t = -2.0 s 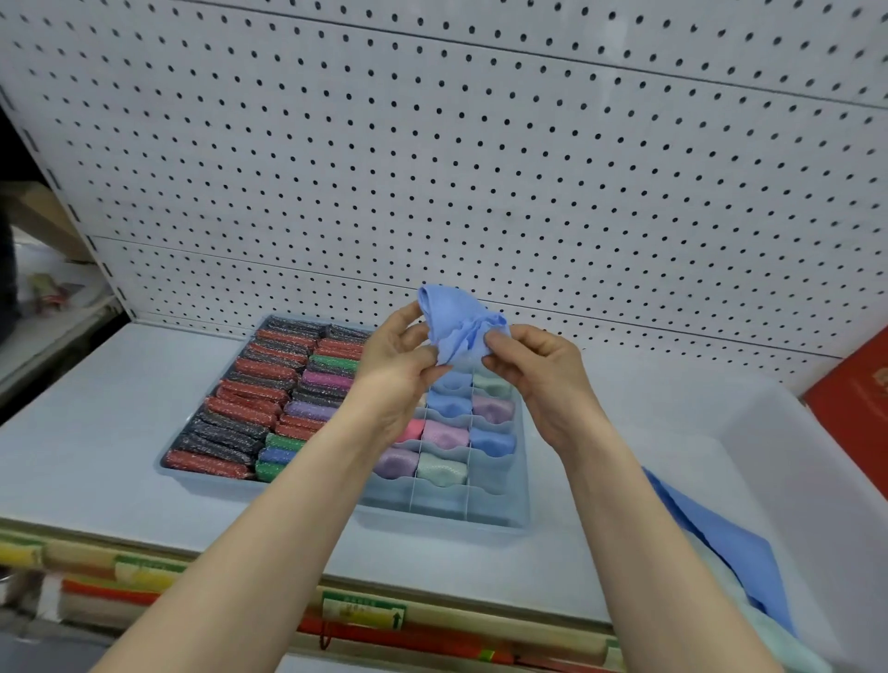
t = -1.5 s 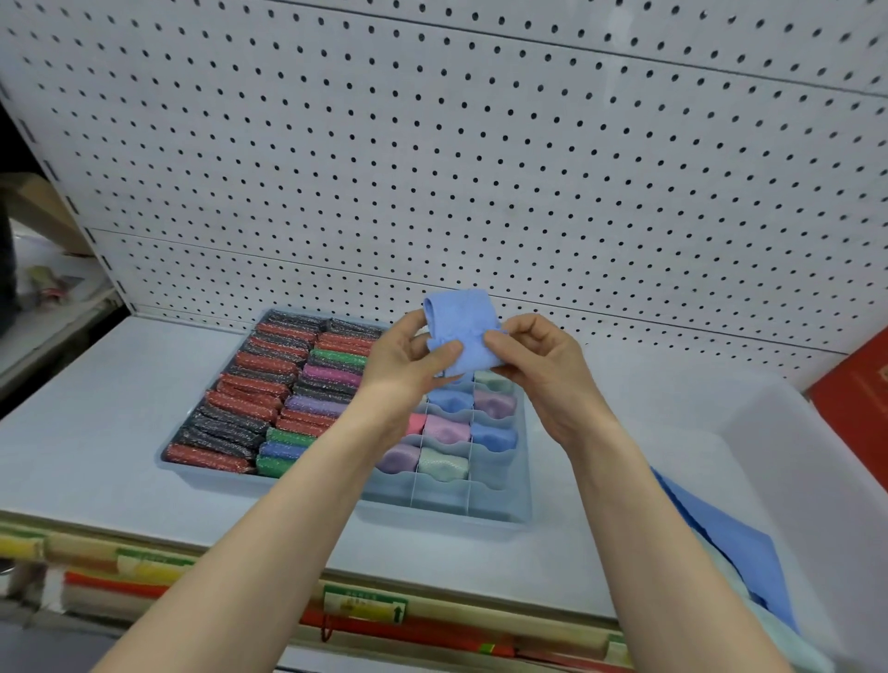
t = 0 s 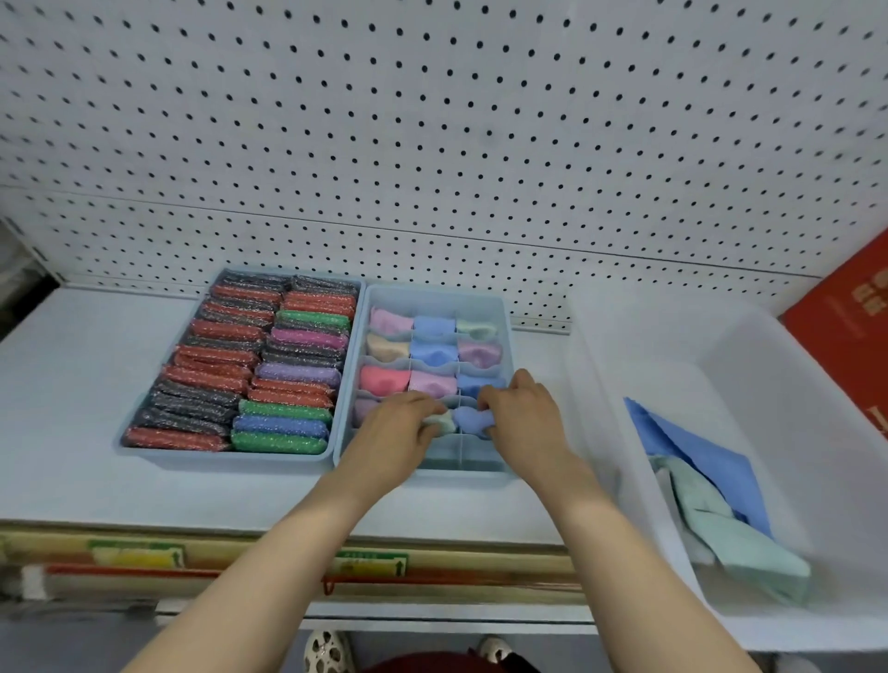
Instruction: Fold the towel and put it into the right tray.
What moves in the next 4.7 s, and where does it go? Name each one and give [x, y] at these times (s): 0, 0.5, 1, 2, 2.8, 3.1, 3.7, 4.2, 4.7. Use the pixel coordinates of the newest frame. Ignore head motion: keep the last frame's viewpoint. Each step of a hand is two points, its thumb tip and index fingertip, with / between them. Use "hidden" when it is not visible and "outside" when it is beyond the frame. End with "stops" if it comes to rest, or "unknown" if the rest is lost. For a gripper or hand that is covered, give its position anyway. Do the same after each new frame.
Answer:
blue towel: [705, 463] [705, 463] [655, 433] [582, 280] [471, 298] [460, 285] [470, 293] [491, 304] [476, 278]
left hand: [435, 424]/[444, 404] [434, 428]/[437, 406] [555, 381]/[569, 373] [496, 220]/[519, 220] [377, 248]/[388, 255] [354, 225]/[362, 243] [456, 226]/[485, 260] [456, 252]/[386, 190] [447, 205]/[458, 206]
right hand: [510, 468]/[496, 438] [485, 434]/[483, 425] [674, 448]/[682, 436] [589, 257]/[628, 259] [541, 244]/[545, 241] [586, 228]/[574, 229] [491, 213]/[469, 224] [505, 229]/[487, 231] [536, 229]/[542, 236]

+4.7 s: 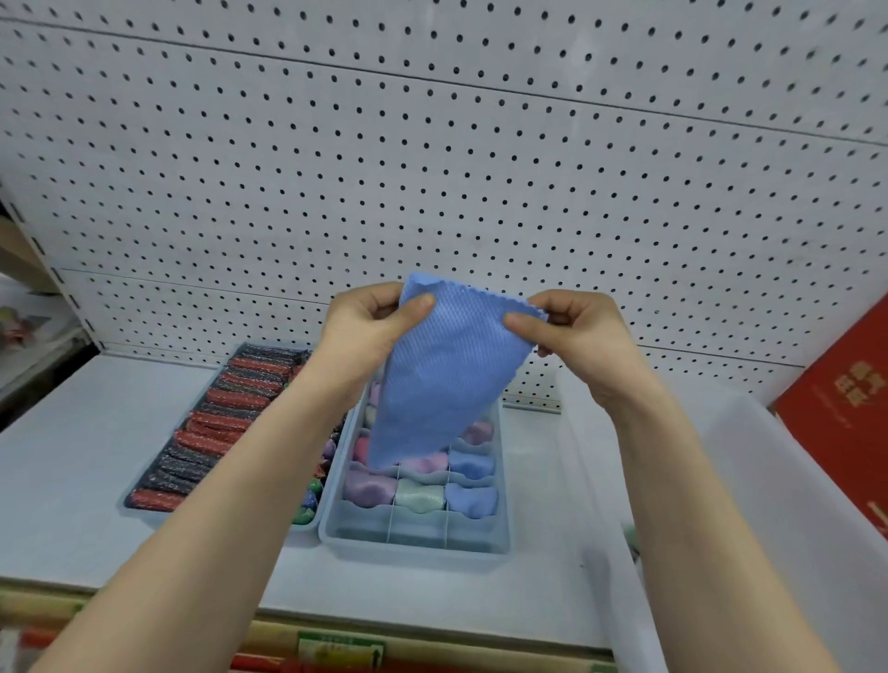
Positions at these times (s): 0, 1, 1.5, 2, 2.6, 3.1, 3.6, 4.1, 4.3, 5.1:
blue towel: [447, 364] [450, 374] [472, 428] [463, 393] [453, 372] [450, 415] [439, 437] [415, 449] [401, 459] [363, 519]
left hand: [430, 300]/[439, 301] [433, 306]/[454, 284] [453, 390]/[458, 380] [427, 361]/[457, 362] [429, 381]/[452, 353] [431, 393]/[436, 376] [427, 417]/[425, 421] [380, 446]/[400, 428] [380, 464]/[389, 438] [320, 512]/[335, 481]
right hand: [508, 321]/[513, 327] [499, 324]/[499, 307] [480, 374]/[471, 373] [502, 372]/[480, 368] [491, 382]/[458, 360] [467, 387]/[457, 377] [481, 416]/[455, 422] [439, 448]/[424, 429] [441, 464]/[406, 445] [374, 527]/[364, 517]

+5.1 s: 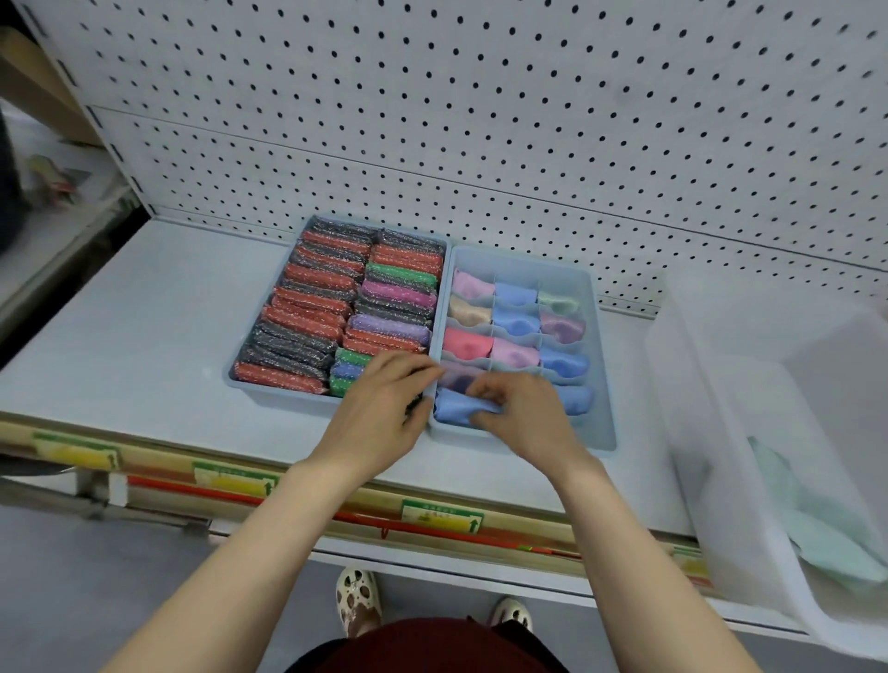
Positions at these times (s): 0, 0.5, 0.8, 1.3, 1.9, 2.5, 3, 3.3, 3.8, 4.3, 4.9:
pale green towel: [816, 520] [816, 520] [816, 520] [792, 471] [797, 307] [643, 264] [588, 297] [591, 294] [581, 273] [592, 296] [622, 245]
left hand: [423, 399]/[436, 370] [421, 400]/[435, 375] [454, 384]/[473, 368] [682, 381]/[704, 357] [766, 207]/[764, 226] [547, 197]/[541, 171] [634, 197]/[654, 190] [639, 172]/[594, 118] [578, 204]/[581, 191] [575, 167]/[570, 175] [639, 171]/[641, 119]
right hand: [475, 416]/[465, 406] [445, 408]/[455, 408] [573, 371]/[566, 376] [773, 419]/[815, 431] outside/[862, 262] [810, 174]/[809, 192] [635, 222]/[654, 209] [618, 227]/[625, 204] [657, 212]/[665, 200] [669, 181]/[676, 193] [684, 142]/[678, 160]

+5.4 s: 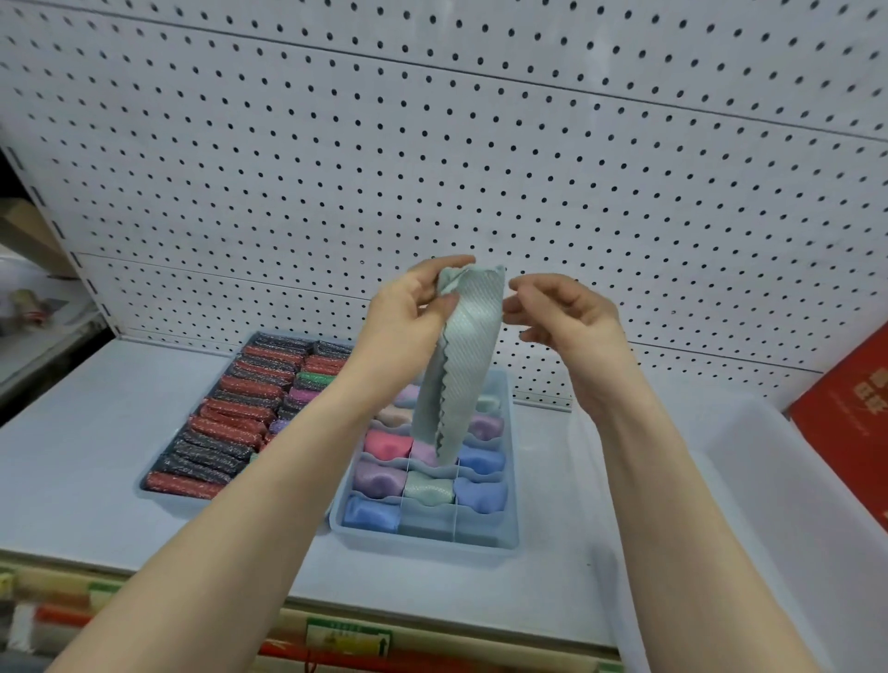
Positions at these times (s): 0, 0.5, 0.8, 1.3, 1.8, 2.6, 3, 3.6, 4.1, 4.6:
pale green towel: [462, 354] [483, 412] [486, 386] [461, 385] [448, 374] [441, 408] [424, 414] [426, 486] [422, 520] [426, 525]
left hand: [450, 295]/[471, 262] [468, 383]/[466, 368] [453, 377]/[463, 364] [420, 344]/[432, 321] [427, 362]/[420, 359] [434, 383]/[440, 385] [403, 402]/[416, 381] [391, 482]/[410, 452] [380, 516]/[389, 501] [413, 492]/[404, 497]
right hand: [524, 290]/[509, 287] [484, 370]/[474, 372] [495, 379]/[477, 366] [469, 390]/[463, 382] [470, 395]/[463, 369] [467, 389]/[453, 392] [444, 418]/[431, 393] [443, 493]/[431, 472] [428, 525]/[428, 502] [486, 472]/[481, 473]

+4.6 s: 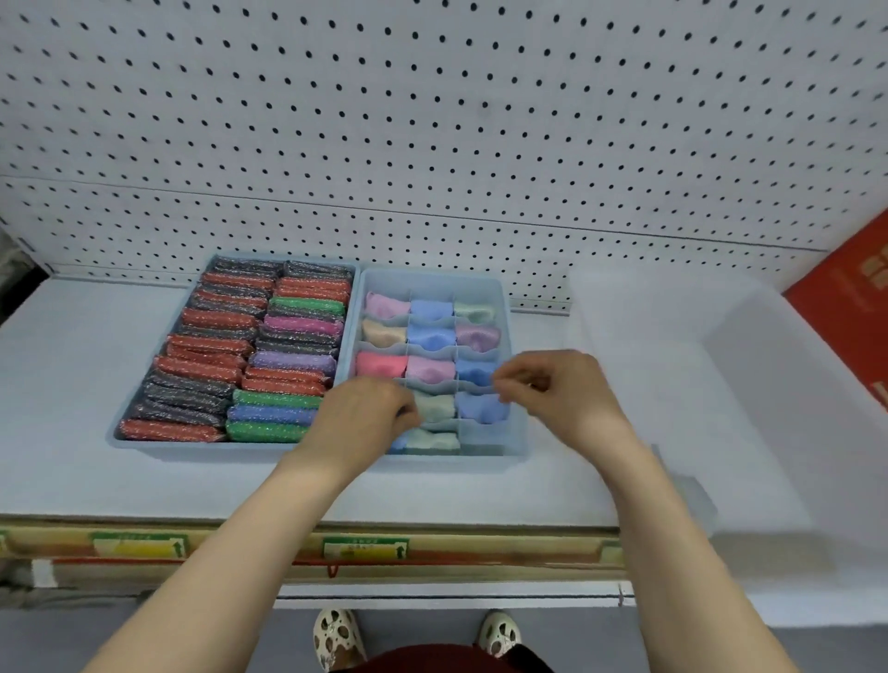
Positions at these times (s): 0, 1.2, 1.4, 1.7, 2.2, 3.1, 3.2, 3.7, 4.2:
gray towel: [690, 497] [566, 286] [508, 279] [441, 329] [457, 302] [477, 294] [477, 291] [501, 266] [468, 315]
left hand: [419, 410]/[410, 416] [514, 253]/[515, 260] [470, 237]/[480, 244] [481, 241]/[465, 199] [463, 234]/[462, 222] [471, 228]/[469, 199] [465, 219]/[466, 199] [460, 194]/[461, 171] [435, 182]/[419, 181]
right hand: [497, 384]/[492, 386] [587, 267]/[607, 278] [519, 288]/[517, 259] [483, 238]/[475, 231] [481, 245]/[493, 235] [499, 226]/[494, 212] [499, 230]/[501, 222] [529, 199]/[530, 166] [534, 170]/[527, 191]

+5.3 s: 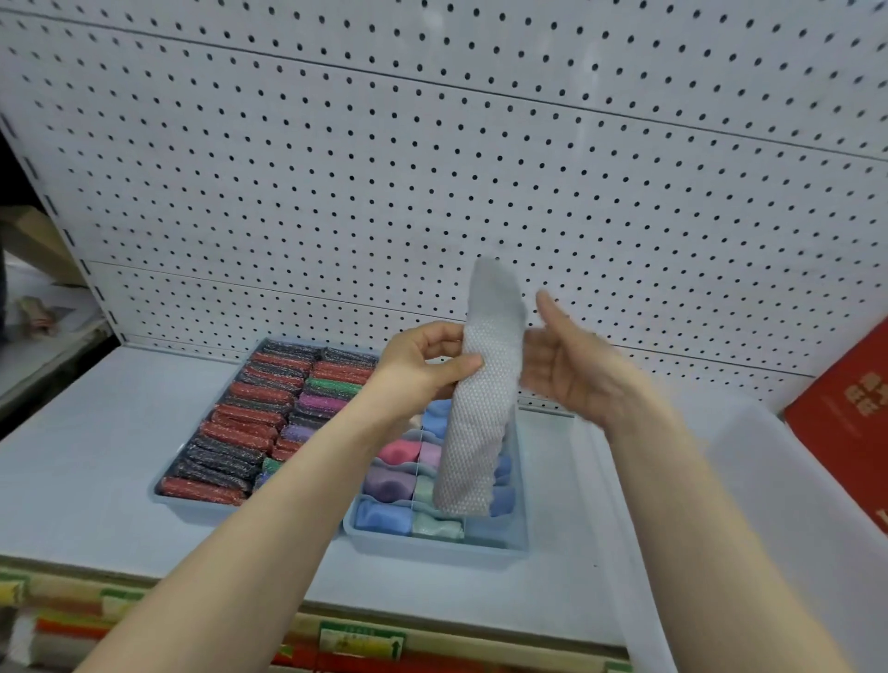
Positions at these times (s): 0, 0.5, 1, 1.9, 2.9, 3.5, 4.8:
gray towel: [481, 389] [500, 350] [485, 325] [474, 318] [464, 400] [494, 523] [494, 550]
left hand: [476, 365]/[477, 344] [456, 328]/[479, 319] [453, 285]/[455, 266] [456, 353]/[473, 311] [447, 379]/[447, 383] [423, 516]/[435, 493] [431, 398]/[443, 386]
right hand: [527, 306]/[498, 338] [514, 335]/[506, 318] [494, 321]/[490, 309] [493, 332]/[508, 330] [492, 404]/[475, 396] [500, 522]/[492, 502] [494, 408]/[487, 400]

